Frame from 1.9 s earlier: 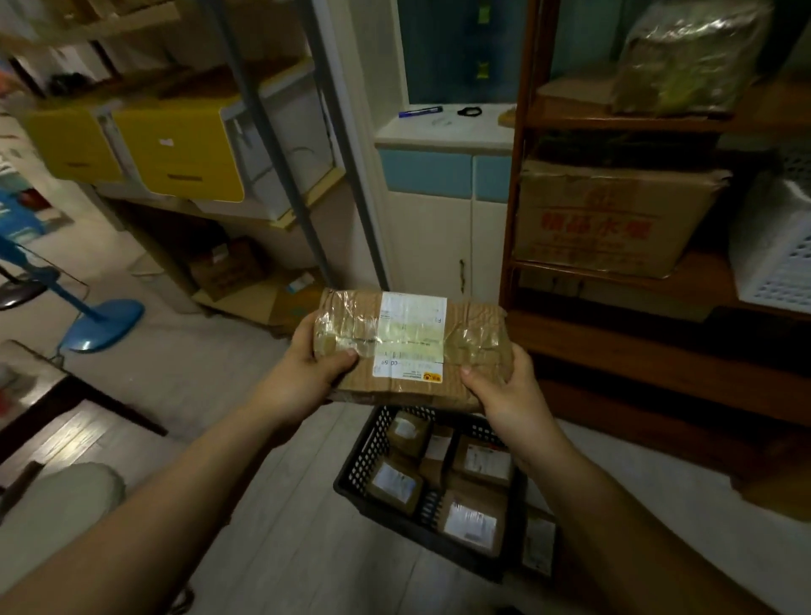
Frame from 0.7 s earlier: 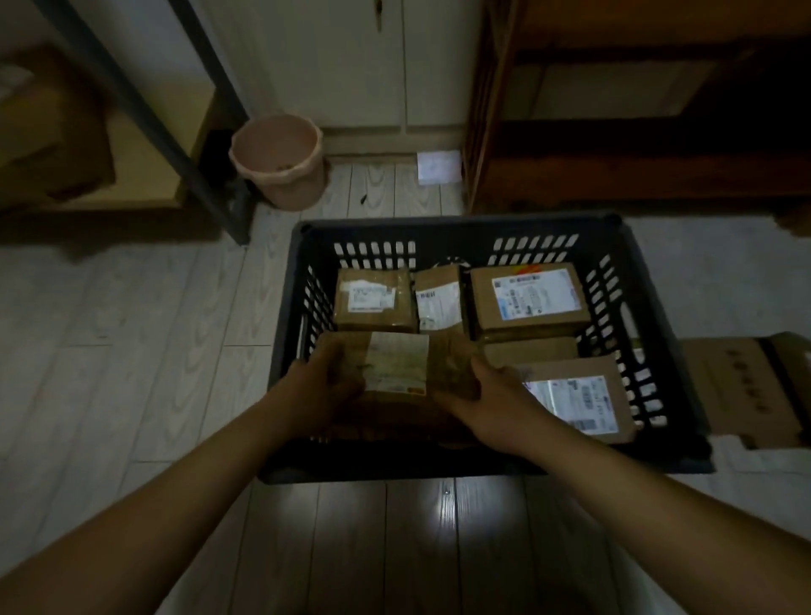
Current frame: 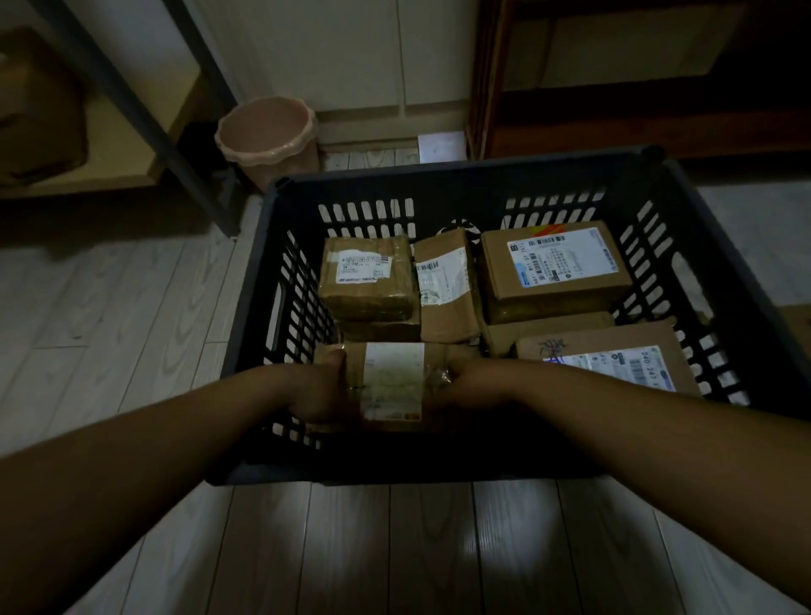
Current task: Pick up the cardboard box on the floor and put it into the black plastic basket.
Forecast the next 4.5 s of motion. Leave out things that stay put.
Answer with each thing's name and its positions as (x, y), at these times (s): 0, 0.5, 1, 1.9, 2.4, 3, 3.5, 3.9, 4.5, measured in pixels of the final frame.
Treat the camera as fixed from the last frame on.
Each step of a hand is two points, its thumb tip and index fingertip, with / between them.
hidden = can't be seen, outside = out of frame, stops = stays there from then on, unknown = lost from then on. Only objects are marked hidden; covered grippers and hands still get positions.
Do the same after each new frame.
left hand: (365, 408)/(332, 343) (356, 329)/(339, 263) unknown
right hand: (420, 403)/(423, 387) (434, 336)/(446, 300) unknown

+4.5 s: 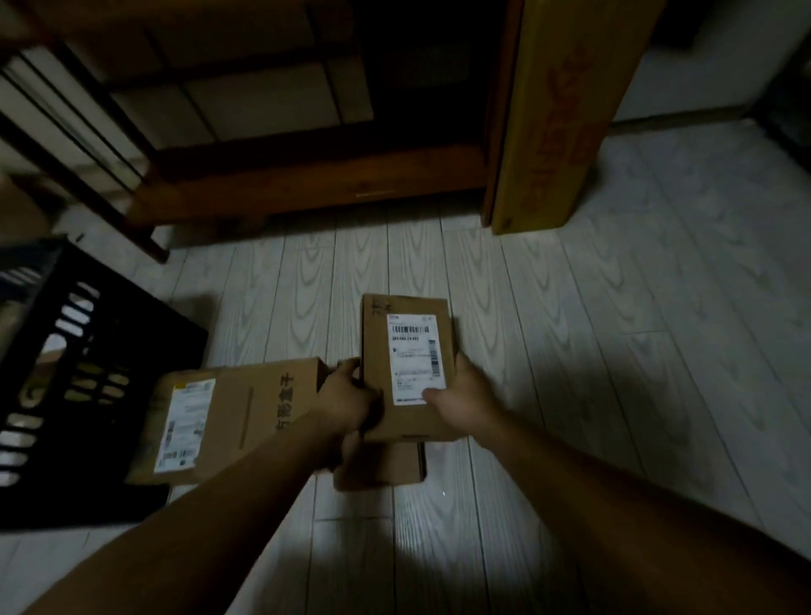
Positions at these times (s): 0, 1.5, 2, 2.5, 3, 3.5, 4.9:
flat cardboard box with shipping label and handwriting: (409, 365) hidden hidden hidden hidden hidden outside

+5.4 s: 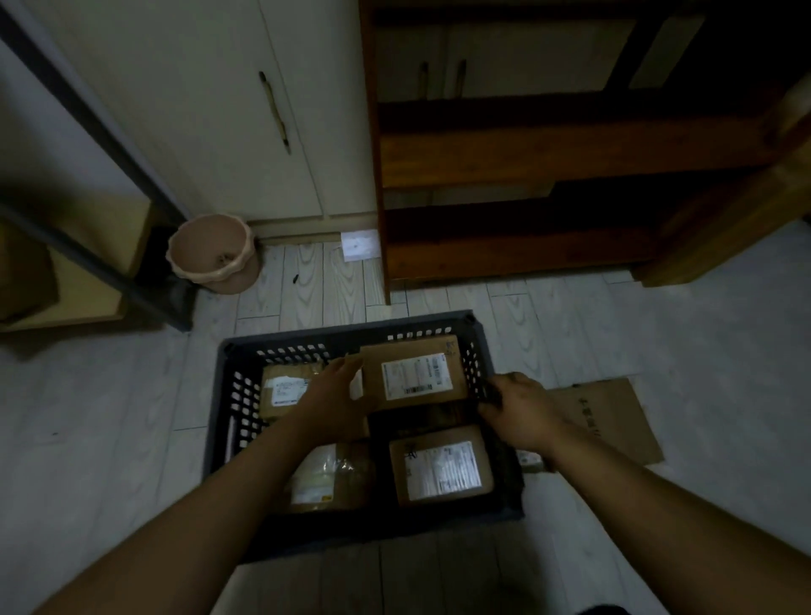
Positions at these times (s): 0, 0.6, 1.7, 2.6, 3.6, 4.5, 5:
plain flat cardboard box: (625, 429) (625, 429) (625, 429) (625, 429) (625, 422) (656, 347) (675, 290)

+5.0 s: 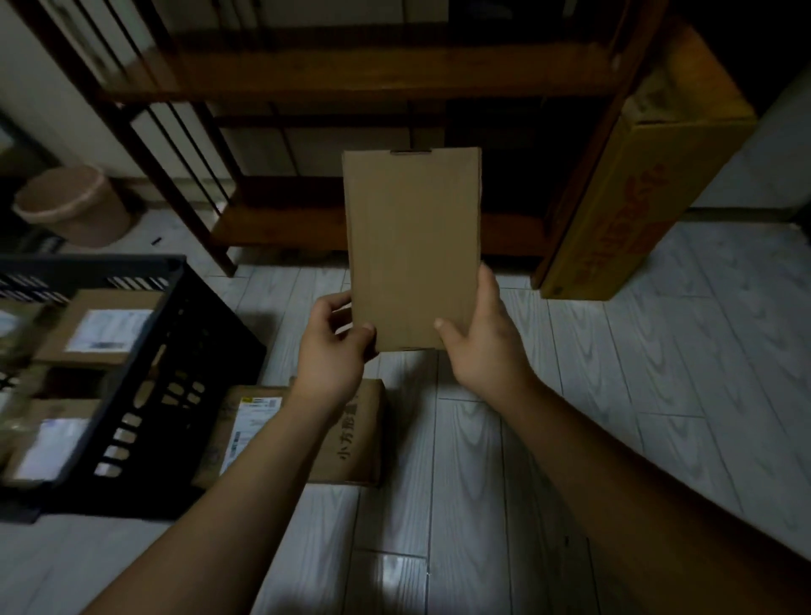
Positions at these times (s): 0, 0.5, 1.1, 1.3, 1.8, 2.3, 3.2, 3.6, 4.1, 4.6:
plain flat cardboard box: (413, 247) hidden hidden hidden hidden hidden outside outside outside outside

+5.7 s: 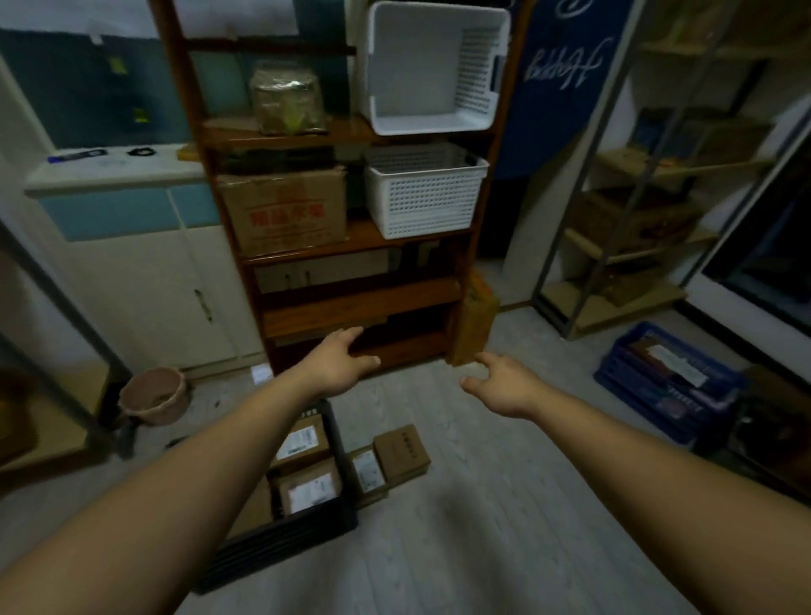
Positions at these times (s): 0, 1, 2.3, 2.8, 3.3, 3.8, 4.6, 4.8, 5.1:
square cardboard box with printed Chinese characters: (402, 453) (402, 453) (406, 388) (406, 368) (390, 291) (363, 252) (137, 333) (128, 342) (139, 372)
left hand: (379, 355)/(361, 323) (409, 385)/(388, 381) (397, 404)/(379, 385) (394, 385)/(381, 367) (370, 316)/(350, 290) (330, 287)/(303, 254) (86, 372)/(55, 329) (83, 375)/(58, 340) (102, 401)/(94, 372)
right hand: (457, 373)/(477, 349) (451, 367)/(454, 360) (414, 393)/(421, 366) (414, 375)/(426, 348) (407, 306)/(413, 272) (394, 280)/(389, 225) (172, 358)/(190, 301) (159, 359)/(174, 311) (160, 387)/(178, 350)

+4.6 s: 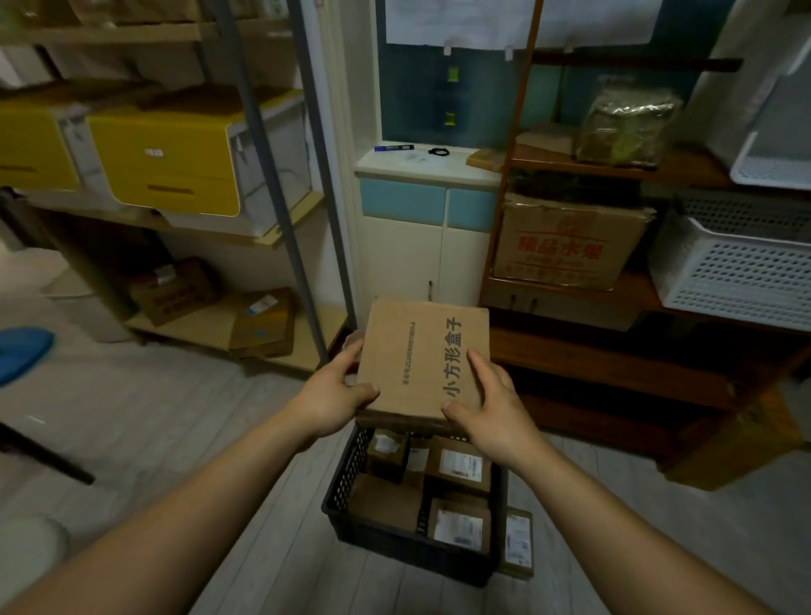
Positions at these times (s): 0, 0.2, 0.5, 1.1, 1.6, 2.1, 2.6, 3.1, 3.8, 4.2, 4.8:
square cardboard box with printed Chinese characters: (423, 360) (402, 355) (388, 371) (375, 477) (374, 489) (379, 469) (386, 439) stops
left hand: (376, 381)/(367, 328) (365, 369)/(356, 327) (357, 379)/(359, 349) (346, 481)/(346, 450) (340, 505)/(345, 473) (348, 480)/(347, 454) (362, 449)/(362, 426) (365, 449)/(362, 420) (390, 387)/(384, 355) (437, 372)/(431, 328) (762, 420)/(713, 334)
right hand: (442, 399)/(471, 341) (421, 380)/(444, 334) (399, 388)/(420, 355) (369, 490)/(392, 464) (375, 508)/(391, 478) (374, 494)/(395, 460) (384, 457)/(399, 437) (381, 459)/(397, 436) (469, 408)/(490, 395) (535, 419)/(573, 392) outside

